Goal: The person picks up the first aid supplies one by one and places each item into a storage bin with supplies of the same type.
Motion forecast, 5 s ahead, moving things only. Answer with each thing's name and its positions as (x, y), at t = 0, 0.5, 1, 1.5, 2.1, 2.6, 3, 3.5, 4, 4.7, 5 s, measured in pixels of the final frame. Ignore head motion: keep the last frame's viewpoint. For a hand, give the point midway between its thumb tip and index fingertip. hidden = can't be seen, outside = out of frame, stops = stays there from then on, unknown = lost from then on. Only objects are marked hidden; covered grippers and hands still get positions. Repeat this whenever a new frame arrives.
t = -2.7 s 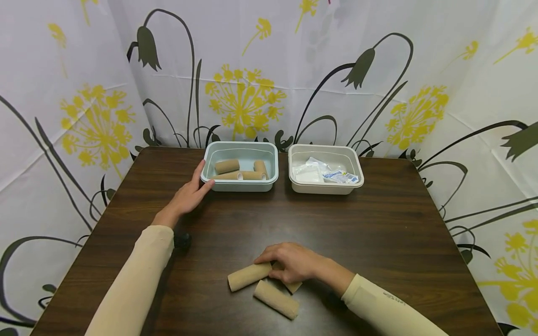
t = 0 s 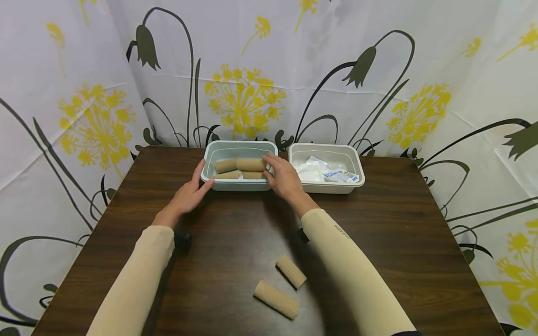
long cardboard-colored bandage roll: (251, 165) (241, 160) (241, 160) (238, 160) stops
long cardboard-colored bandage roll: (277, 300) (277, 300) (277, 300) (277, 300) (277, 300) (277, 300) (277, 300) (276, 298) (277, 297) (271, 280) (270, 237)
right hand: (253, 165) (259, 174) (254, 177) (226, 163) (225, 176) (255, 212) (269, 272) (268, 302) (270, 299) (265, 280) (264, 239)

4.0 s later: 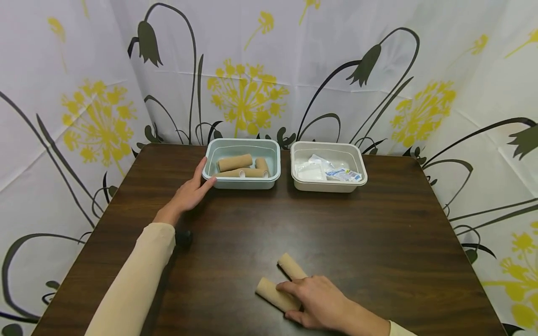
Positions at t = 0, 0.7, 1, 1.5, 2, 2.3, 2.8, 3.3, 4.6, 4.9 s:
long cardboard-colored bandage roll: (277, 296) (272, 279) (272, 236) (269, 175) (264, 155) stops
right hand: (270, 298) (266, 279) (266, 238) (264, 179) (256, 154) (251, 154) (254, 163) (260, 164) (289, 232) (283, 256)

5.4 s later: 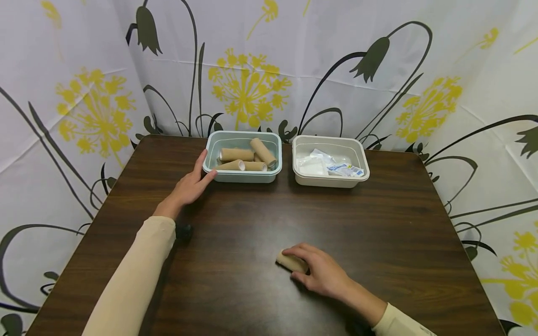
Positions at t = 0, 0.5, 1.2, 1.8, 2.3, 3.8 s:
short cardboard-colored bandage roll: (293, 263) (293, 263) (291, 225) (278, 167) (262, 157) (249, 156)
right hand: (276, 261) (277, 260) (279, 224) (267, 169) (250, 157) (245, 157)

